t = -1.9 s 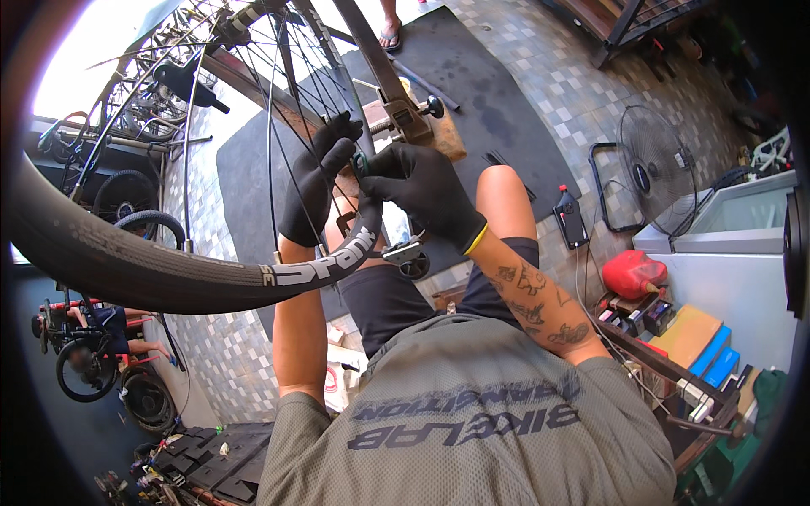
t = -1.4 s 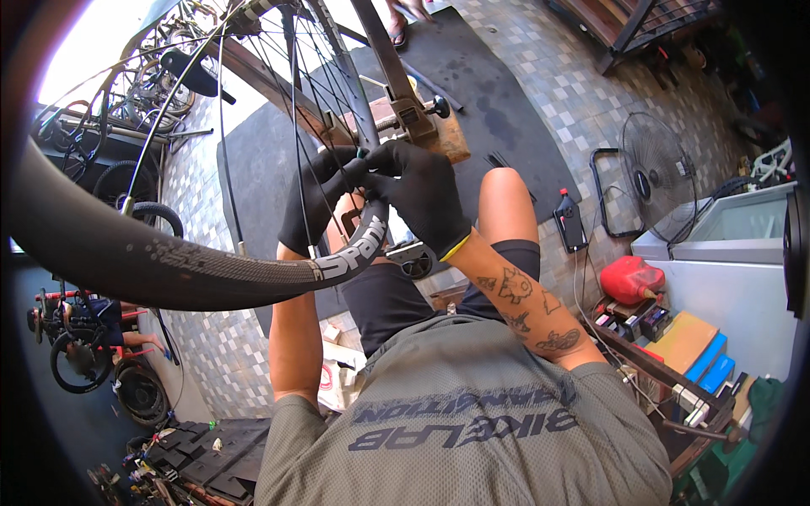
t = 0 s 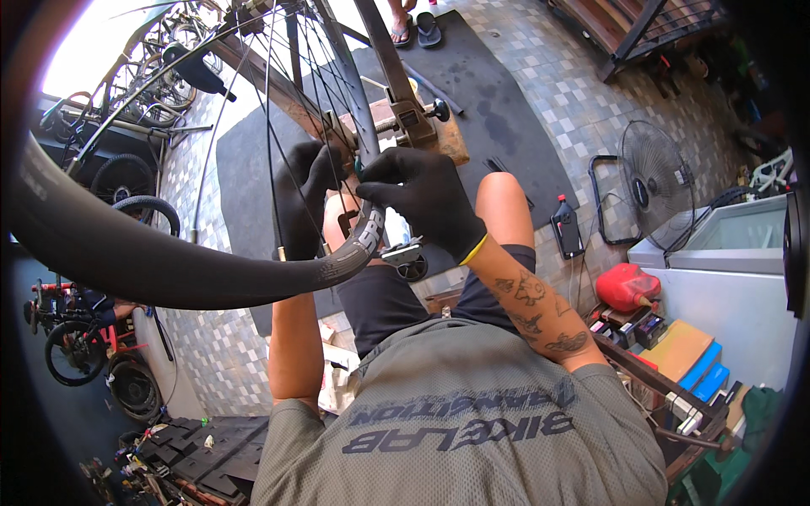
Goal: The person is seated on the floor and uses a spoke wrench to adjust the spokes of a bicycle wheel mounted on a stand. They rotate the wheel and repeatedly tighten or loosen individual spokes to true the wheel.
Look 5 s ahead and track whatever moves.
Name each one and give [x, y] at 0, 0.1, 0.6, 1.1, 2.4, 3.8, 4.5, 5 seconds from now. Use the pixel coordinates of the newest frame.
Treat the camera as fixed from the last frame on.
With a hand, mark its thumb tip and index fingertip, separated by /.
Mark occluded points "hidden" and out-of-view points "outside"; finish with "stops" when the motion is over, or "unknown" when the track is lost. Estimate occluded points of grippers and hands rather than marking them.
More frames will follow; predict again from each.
black spoked bicycle wheel: [230, 158] [228, 160] [233, 160] [230, 158] [270, 71] [226, 148] [229, 157] [233, 154]
small dark green spoke wrench: [358, 168] [359, 165] [379, 158] [368, 141] hidden [360, 156] [359, 152] [368, 161]
left hand: [321, 149]/[333, 143] [328, 157]/[348, 154] [365, 157]/[353, 171] [345, 148]/[347, 132] [378, 161]/[363, 168] [328, 152]/[353, 149] [345, 144]/[344, 149] [349, 133]/[351, 119]
right hand: [367, 188]/[370, 176] [364, 187]/[369, 175] [364, 173]/[369, 151] [376, 158]/[377, 146] [376, 173]/[377, 147] [359, 178]/[369, 162] [368, 160]/[364, 148] [374, 180]/[375, 171]

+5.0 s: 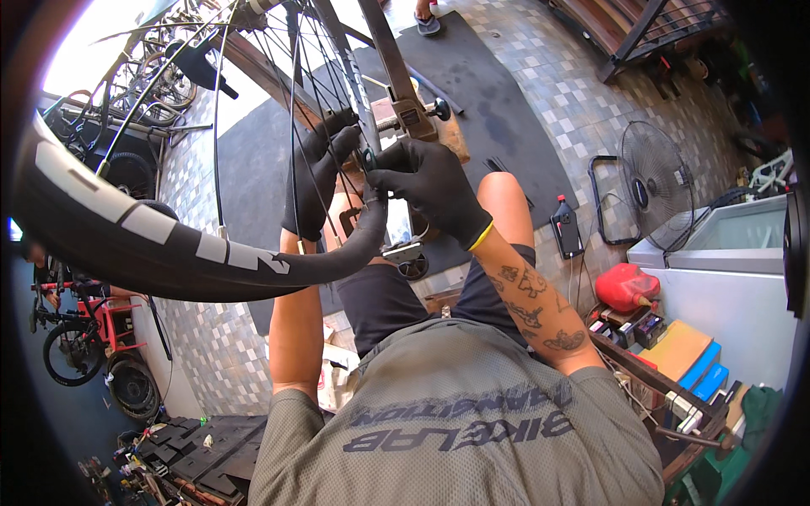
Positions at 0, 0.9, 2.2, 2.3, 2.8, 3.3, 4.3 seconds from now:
left hand: [351, 131]/[353, 117] [366, 150]/[360, 159] [327, 143]/[346, 139] [347, 155]/[360, 148] [365, 154]/[355, 162] [369, 148]/[355, 161] [359, 138]/[351, 126]
right hand: [376, 178]/[377, 169] [364, 166]/[371, 152] [371, 178]/[374, 167] [370, 178]/[371, 164] [371, 171]/[374, 144] [370, 172]/[362, 152] [376, 177]/[378, 170]

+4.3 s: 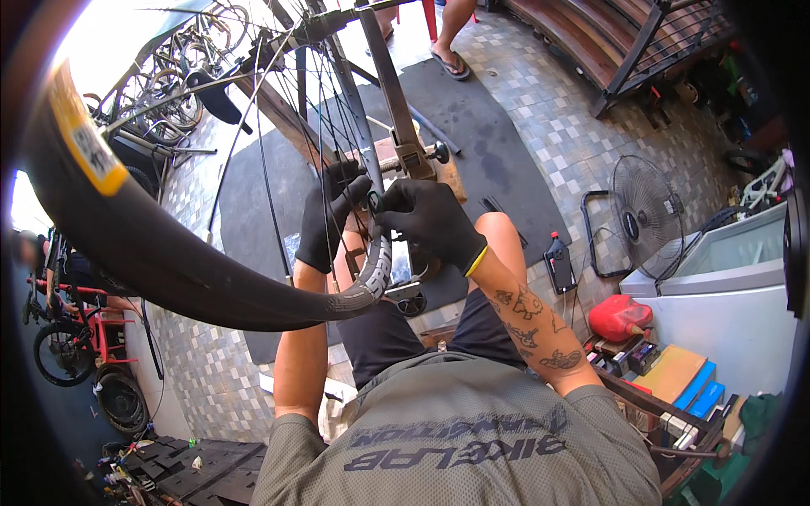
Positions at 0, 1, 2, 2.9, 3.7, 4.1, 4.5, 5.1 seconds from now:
black spoked bicycle wheel: [247, 171] [252, 96] [260, 82] [241, 187] [383, 119] [441, 106] [441, 107] [444, 114]
left hand: [365, 181]/[356, 168] [368, 196]/[373, 192] [370, 187]/[356, 159] [372, 157]/[362, 128] [358, 166]/[350, 161] [383, 204]/[383, 193] [382, 203]/[378, 201] [386, 200]/[369, 217]
right hand: [380, 219]/[382, 211] [370, 215]/[378, 201] [375, 193]/[373, 185] [386, 218]/[388, 208] [382, 223]/[388, 211] [425, 219]/[418, 213] [430, 281]/[407, 285] [446, 207]/[434, 196]

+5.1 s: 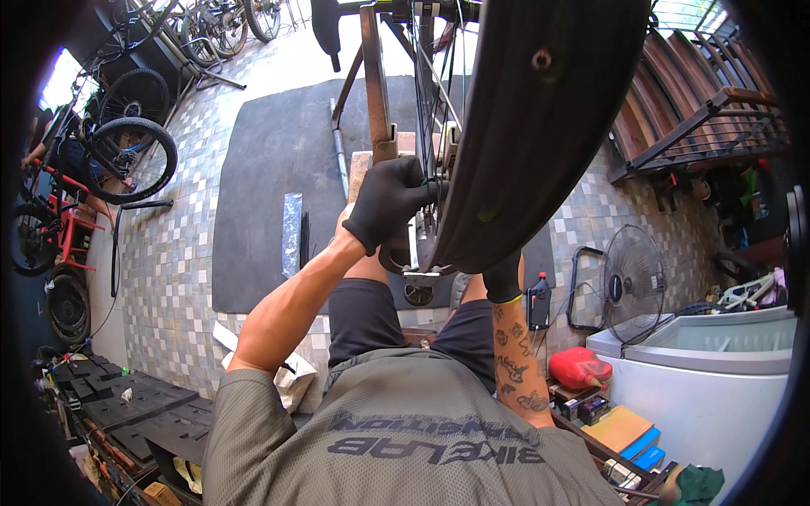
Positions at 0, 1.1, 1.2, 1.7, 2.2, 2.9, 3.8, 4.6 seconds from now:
black spoked bicycle wheel: [519, 133] [315, 111] [314, 111] [302, 121] [316, 118] [311, 114] [311, 123] [312, 122]
small dark green spoke wrench: hidden [427, 180] [428, 179] [420, 183] hidden hidden [421, 179] [448, 150]
left hand: [441, 187]/[415, 197] [434, 157]/[425, 133] [434, 158]/[425, 133] [415, 163]/[404, 157] [433, 177]/[417, 183] [432, 149]/[427, 122] [407, 183]/[411, 180] [405, 148]/[413, 143]
right hand: [490, 213]/[479, 199] [430, 193]/[430, 187] [430, 193]/[430, 186] [425, 197]/[427, 188] [423, 193]/[433, 177] [438, 195]/[437, 189] [420, 199]/[436, 181] [442, 166]/[441, 159]

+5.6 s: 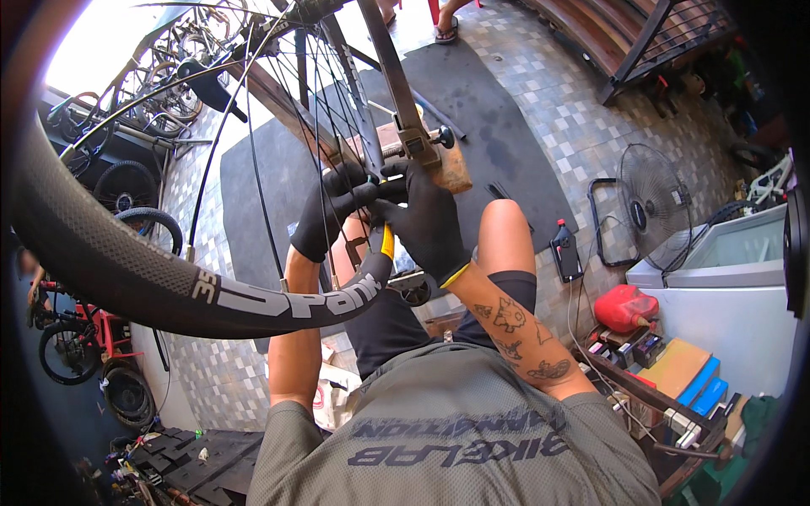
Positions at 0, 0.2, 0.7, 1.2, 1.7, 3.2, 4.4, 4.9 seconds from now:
black spoked bicycle wheel: [240, 171] [245, 174] [247, 174] [246, 178] [246, 186] [248, 182] [429, 89] [391, 108]
small dark green spoke wrench: [375, 180] [375, 174] [375, 160] [374, 195] [368, 190] [366, 183] hidden hidden
left hand: [372, 187]/[369, 189] [378, 183]/[366, 189] [320, 162]/[340, 153] [319, 156]/[336, 144] [366, 202]/[366, 195] [367, 189]/[371, 188] [384, 162]/[374, 133] [355, 183]/[370, 163]
right hand: [373, 201]/[385, 181] [376, 198]/[382, 175] [383, 170]/[383, 161] [382, 212]/[386, 201] [374, 212]/[379, 189] [372, 210]/[379, 198] [457, 178]/[449, 167] [442, 274]/[439, 271]

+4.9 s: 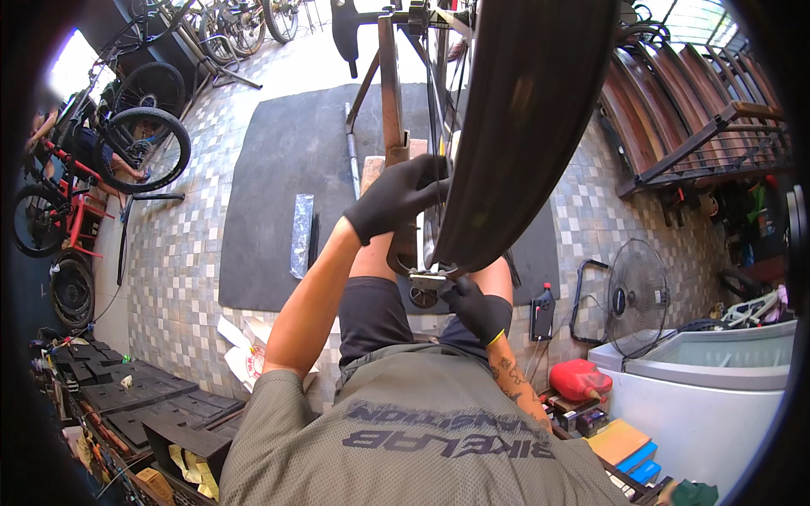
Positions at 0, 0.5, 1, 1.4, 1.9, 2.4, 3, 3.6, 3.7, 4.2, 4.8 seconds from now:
black spoked bicycle wheel: [506, 133] [525, 130] stops
left hand: [444, 175]/[451, 166] [256, 155]/[320, 148] [289, 192]/[319, 188] [310, 196]/[335, 193] [336, 180]/[362, 179] [351, 181]/[375, 180] [353, 182]/[377, 183] [352, 185]/[376, 184] [352, 185]/[376, 184] [353, 186]/[376, 185] [360, 185]/[382, 182]
right hand: [444, 289]/[441, 286] [424, 308]/[422, 291] [413, 312]/[424, 291] [412, 308]/[426, 292] [411, 311]/[429, 287] [410, 305]/[430, 297] [409, 304]/[429, 296] [411, 304]/[429, 298] [411, 304]/[429, 298] [410, 306]/[430, 298] [408, 308]/[435, 291]

